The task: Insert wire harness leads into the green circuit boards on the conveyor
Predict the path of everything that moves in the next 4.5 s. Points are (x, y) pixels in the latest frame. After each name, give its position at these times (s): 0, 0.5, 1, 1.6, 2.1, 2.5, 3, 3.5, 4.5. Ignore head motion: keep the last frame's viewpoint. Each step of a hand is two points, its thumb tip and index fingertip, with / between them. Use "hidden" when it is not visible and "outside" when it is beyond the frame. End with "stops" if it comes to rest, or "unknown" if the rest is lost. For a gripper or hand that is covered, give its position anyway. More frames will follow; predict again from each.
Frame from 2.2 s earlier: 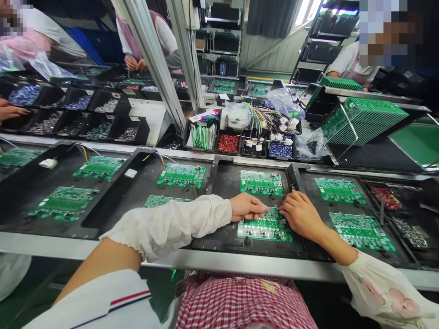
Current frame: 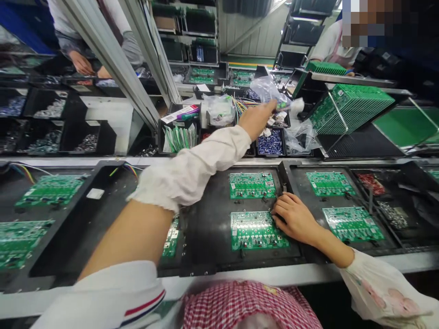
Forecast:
multicolored wire harness with white connector: (283, 107) (240, 187) (218, 181) (210, 171) (213, 167) stops
left hand: (267, 117)/(273, 114) (248, 192)/(244, 185) (222, 179)/(216, 175) (211, 165)/(203, 164) (214, 161)/(207, 160) (216, 161)/(210, 160) stops
right hand: (275, 215)/(274, 216) (257, 210)/(257, 209) (235, 198)/(240, 202) (230, 177)/(233, 177) (230, 186)/(234, 190) (229, 177)/(232, 179) stops

